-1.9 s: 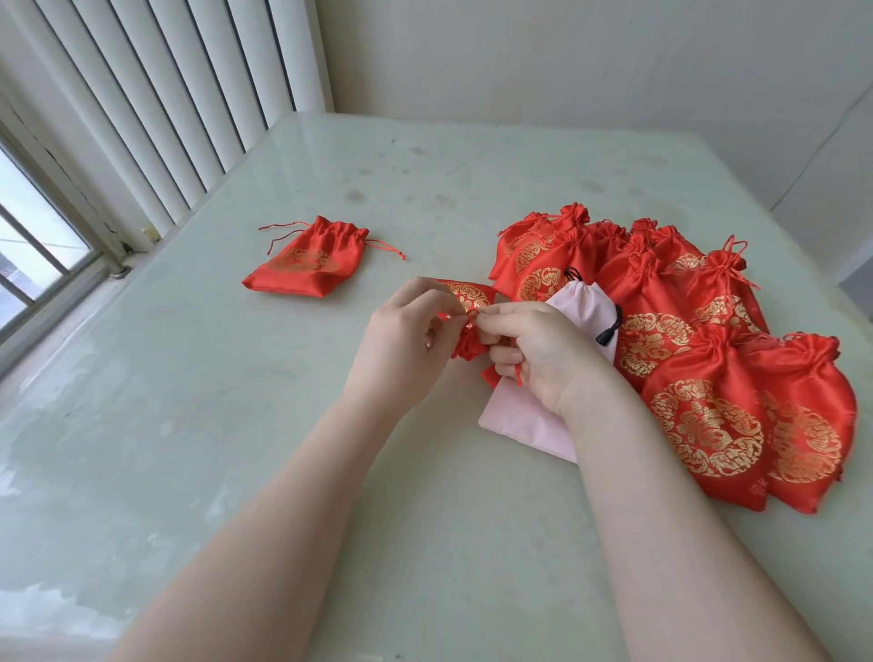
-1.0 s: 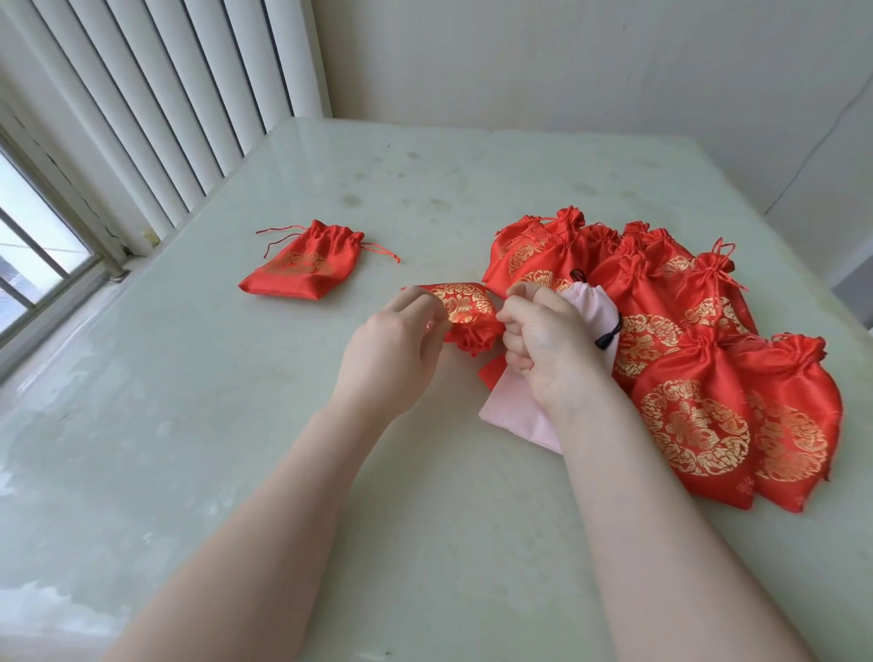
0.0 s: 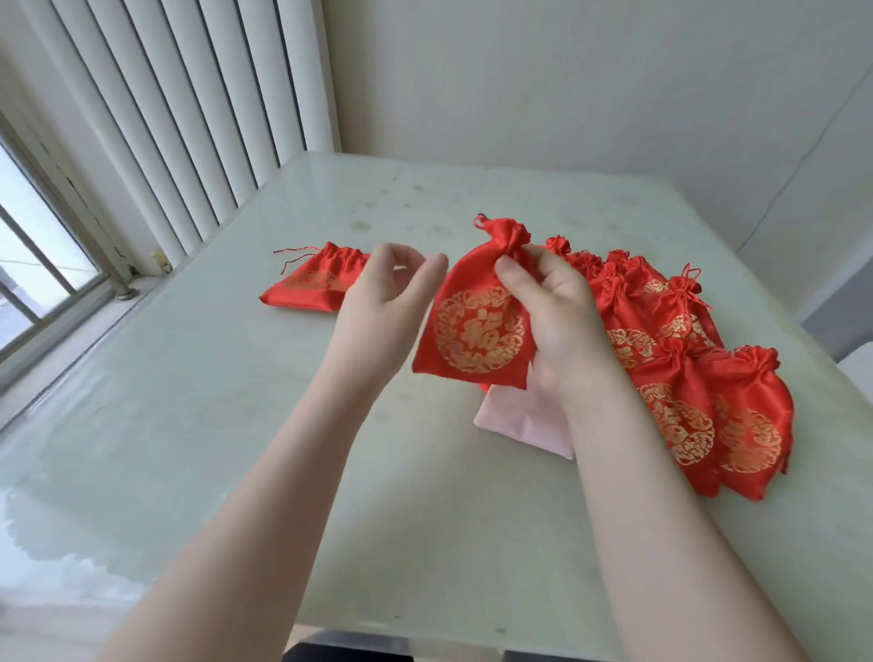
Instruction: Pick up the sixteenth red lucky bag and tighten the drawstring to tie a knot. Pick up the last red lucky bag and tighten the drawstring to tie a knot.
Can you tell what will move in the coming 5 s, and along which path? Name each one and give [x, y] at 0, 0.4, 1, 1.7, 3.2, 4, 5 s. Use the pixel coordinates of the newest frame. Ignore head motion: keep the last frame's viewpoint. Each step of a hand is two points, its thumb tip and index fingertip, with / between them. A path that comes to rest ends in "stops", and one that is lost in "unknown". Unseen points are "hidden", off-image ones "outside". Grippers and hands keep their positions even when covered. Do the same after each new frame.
red satin drawstring bag with gold emblem: [480, 314] [564, 382] [589, 369] stops
red satin drawstring bag with gold emblem: [316, 280] [316, 280] [316, 280] [386, 291] [445, 238] [443, 306] [450, 329]
left hand: [440, 253]/[433, 267] [534, 417]/[521, 362] [391, 300]/[391, 284] [413, 309]/[418, 302] [396, 221]/[414, 225] [410, 303]/[417, 305] [465, 340]/[454, 355]
right hand: [488, 261]/[488, 255] [564, 316]/[593, 286] [473, 281]/[471, 275] [415, 275]/[410, 303] [479, 225]/[469, 210] [532, 273]/[519, 297] [470, 310]/[438, 297]

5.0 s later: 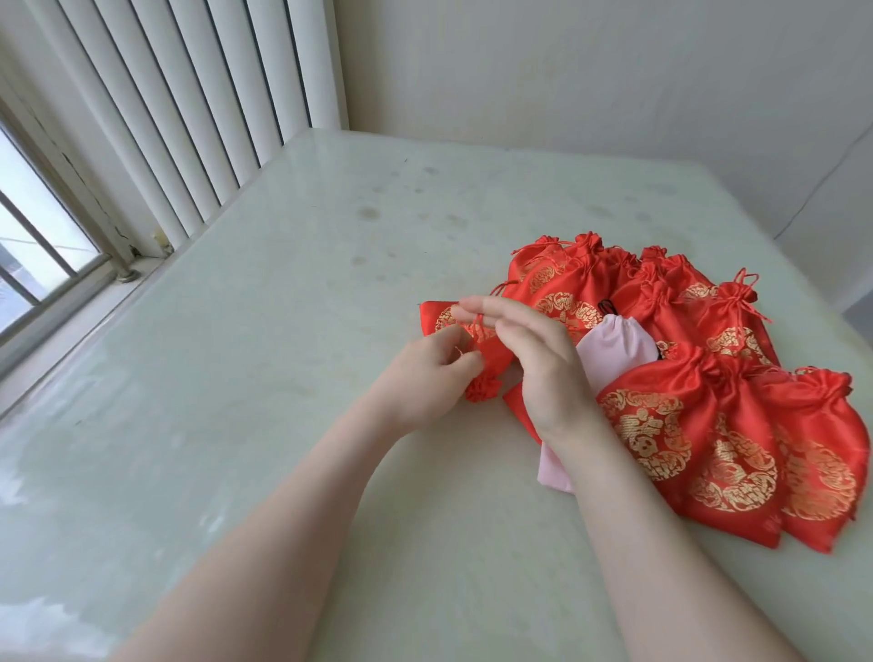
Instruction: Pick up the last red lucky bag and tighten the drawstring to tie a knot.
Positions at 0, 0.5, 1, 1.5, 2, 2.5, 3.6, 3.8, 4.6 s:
left hand: [486, 352]/[473, 369] [478, 332]/[453, 371] [470, 330]/[455, 382] [474, 340]/[472, 369] [472, 338]/[483, 371] [472, 343]/[478, 357] [464, 341]/[478, 333] [478, 341]/[480, 337] [420, 314]/[436, 318]
right hand: [494, 322]/[457, 305] [494, 344]/[466, 308] [480, 328]/[476, 351] [484, 341]/[473, 361] [478, 331]/[473, 341] [502, 310]/[486, 348] [478, 353]/[470, 346] [481, 357]/[474, 361] [541, 308]/[559, 337]

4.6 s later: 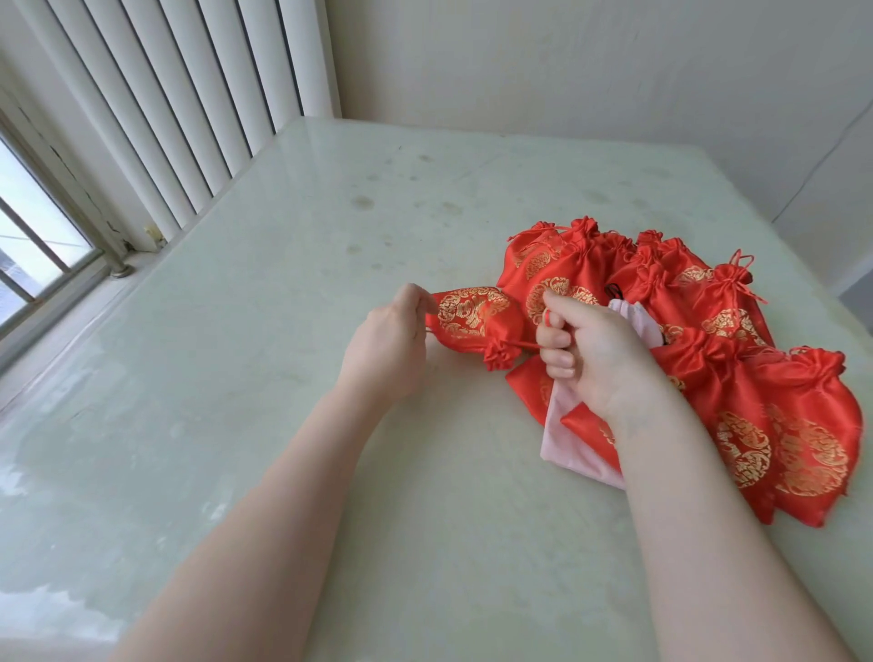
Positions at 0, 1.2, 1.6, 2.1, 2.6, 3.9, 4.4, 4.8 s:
left hand: [416, 301]/[432, 305] [487, 331]/[485, 351] [453, 319]/[461, 327] [476, 329]/[472, 351] [483, 344]/[471, 371] [470, 353]/[474, 352] [458, 346]/[467, 340] [456, 336]/[466, 332]
right hand: [537, 293]/[555, 321] [490, 310]/[476, 317] [503, 331]/[497, 304] [512, 290]/[513, 273] [493, 296]/[491, 248] [471, 365]/[466, 360] [471, 349]/[472, 356] [476, 337]/[471, 334]

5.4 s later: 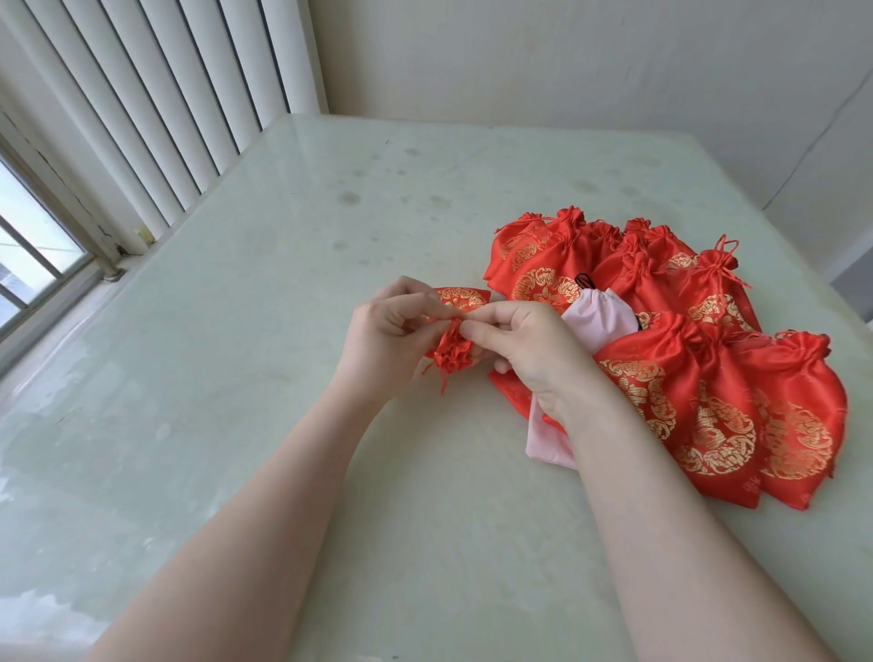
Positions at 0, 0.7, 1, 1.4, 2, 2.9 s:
red satin drawstring bag with gold emblem: [458, 315] [457, 312] [455, 315] [441, 304] [488, 347] [565, 406]
left hand: [453, 322]/[463, 304] [431, 297]/[435, 300] [444, 305]/[450, 311] [408, 277]/[415, 281] [490, 319]/[490, 322] [575, 453]/[547, 350]
right hand: [456, 327]/[456, 327] [489, 315]/[489, 320] [463, 307]/[468, 324] [472, 293]/[474, 310] [515, 230]/[504, 225] [555, 395]/[546, 329]

